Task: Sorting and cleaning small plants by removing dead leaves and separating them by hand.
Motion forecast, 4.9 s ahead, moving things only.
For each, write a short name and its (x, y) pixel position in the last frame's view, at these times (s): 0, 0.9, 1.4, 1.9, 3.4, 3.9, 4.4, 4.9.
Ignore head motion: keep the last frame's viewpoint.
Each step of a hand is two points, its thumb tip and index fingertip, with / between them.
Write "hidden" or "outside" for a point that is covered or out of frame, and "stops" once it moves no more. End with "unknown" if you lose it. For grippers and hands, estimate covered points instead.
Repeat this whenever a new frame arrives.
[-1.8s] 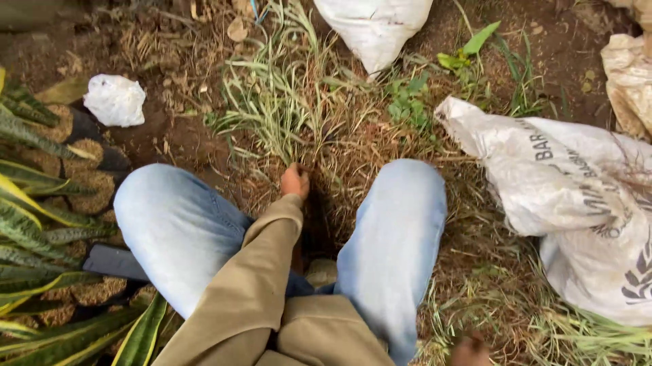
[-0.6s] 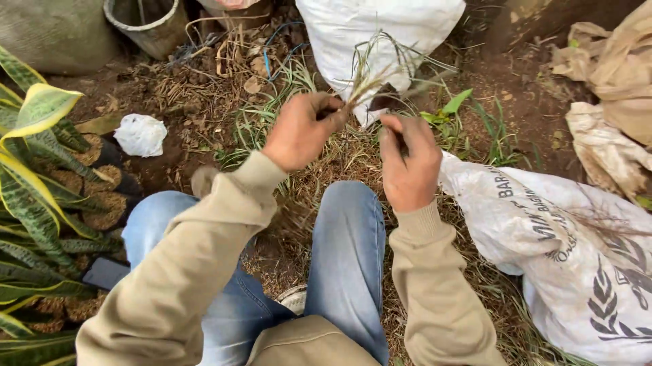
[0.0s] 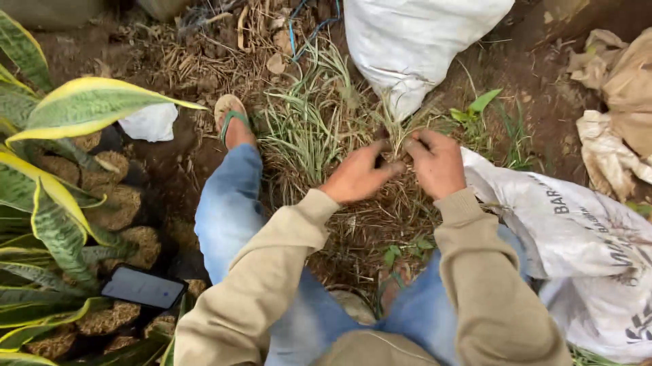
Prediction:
small variegated grassy plant: (395, 130) (298, 47) (295, 65) (302, 75) (444, 106) (527, 83) (441, 117) (439, 122)
left hand: (407, 162)/(392, 152) (308, 73)/(306, 76) (301, 96)/(292, 102) (299, 99)/(294, 102) (426, 138)/(426, 145) (433, 233)/(428, 236) (436, 150)/(420, 138) (430, 148)/(426, 155)
right hand: (409, 137)/(405, 135) (402, 139)/(396, 150) (297, 193)/(292, 178) (351, 211)/(336, 198) (447, 133)/(440, 136) (501, 109)/(499, 103) (437, 139)/(438, 130) (443, 137)/(435, 138)

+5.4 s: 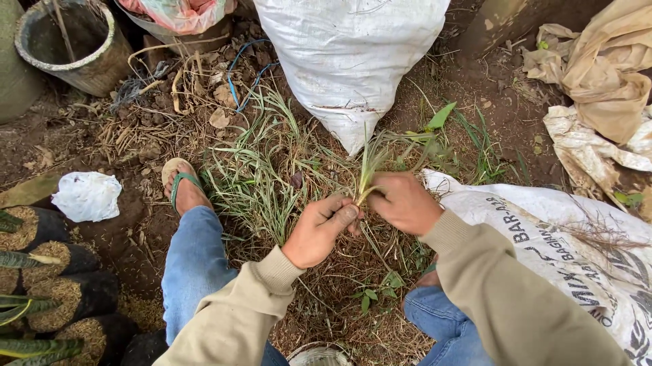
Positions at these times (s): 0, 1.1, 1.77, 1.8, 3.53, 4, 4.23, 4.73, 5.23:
small variegated grassy plant: (366, 175) (323, 158) (341, 175) (338, 174) (295, 145) (298, 151) (266, 136) hidden hidden
leafy bunch of variegated grassy plants: hidden hidden hidden hidden hidden (337, 174) (340, 153) (323, 148) (338, 157)
left hand: (349, 205)/(358, 217) (334, 184)/(343, 187) (379, 222)/(353, 194) (370, 214)/(354, 196) (308, 174)/(301, 147) (319, 170)/(325, 165) (309, 165)/(289, 151) (329, 187)/(335, 190) (332, 196)/(338, 201)
right hand: (374, 194)/(363, 193) (378, 174)/(375, 177) (366, 195)/(361, 186) (363, 199)/(356, 189) (448, 205)/(441, 193) (356, 201)/(349, 187) (356, 189)/(354, 172) (348, 197)/(343, 195) (342, 210)/(340, 211)

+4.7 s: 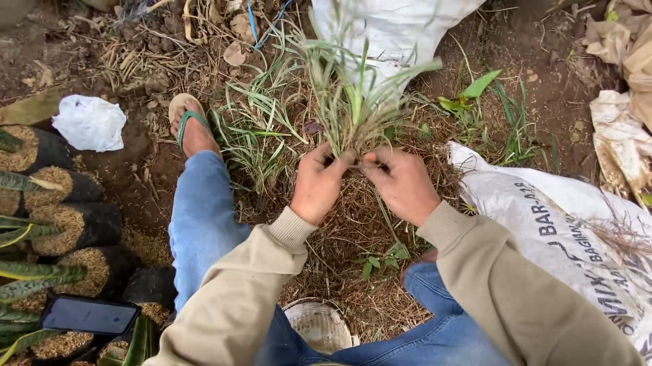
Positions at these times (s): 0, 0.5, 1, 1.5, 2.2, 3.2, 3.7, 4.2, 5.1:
leafy bunch of variegated grassy plants: (354, 107) (368, 119) (345, 116) (372, 130) (363, 128) (338, 112) (322, 107) (351, 116) (345, 111)
left hand: (353, 151)/(358, 156) (354, 162)/(359, 167) (341, 158)/(332, 152) (357, 168)/(356, 163) (348, 166)/(349, 157) (321, 133)/(332, 135) (314, 131)/(320, 128) (365, 163)/(367, 158) (360, 158)/(359, 151)
right hand: (371, 166)/(365, 162) (362, 178)/(359, 179) (363, 184)/(352, 177) (375, 177)/(365, 161) (370, 181)/(363, 167) (344, 236)/(340, 235) (382, 199)/(378, 192) (377, 174)/(373, 159) (376, 172)/(365, 176)

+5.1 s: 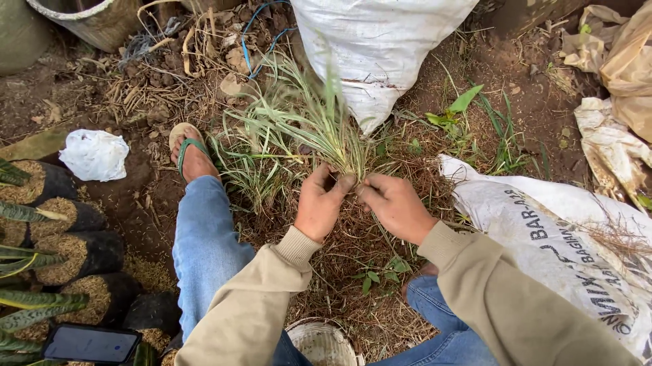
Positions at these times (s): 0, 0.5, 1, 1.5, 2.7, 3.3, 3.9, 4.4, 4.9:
leafy bunch of variegated grassy plants: (334, 134) (289, 119) (344, 146) (352, 144) (365, 144) (362, 142) (359, 147) (345, 151) (345, 138)
left hand: (351, 177)/(350, 171) (308, 159)/(308, 155) (345, 191)/(348, 186) (352, 190)/(349, 174) (356, 192)/(359, 182) (350, 188)/(357, 181) (331, 179)/(318, 185) (340, 172)/(351, 173) (349, 178)/(350, 170)
right hand: (367, 190)/(357, 194) (339, 275)/(347, 281) (360, 195)/(361, 190) (368, 185)/(362, 185) (369, 177)/(365, 171) (358, 184)/(358, 172) (385, 159)/(377, 156) (370, 179)/(364, 174) (358, 181)/(354, 177)

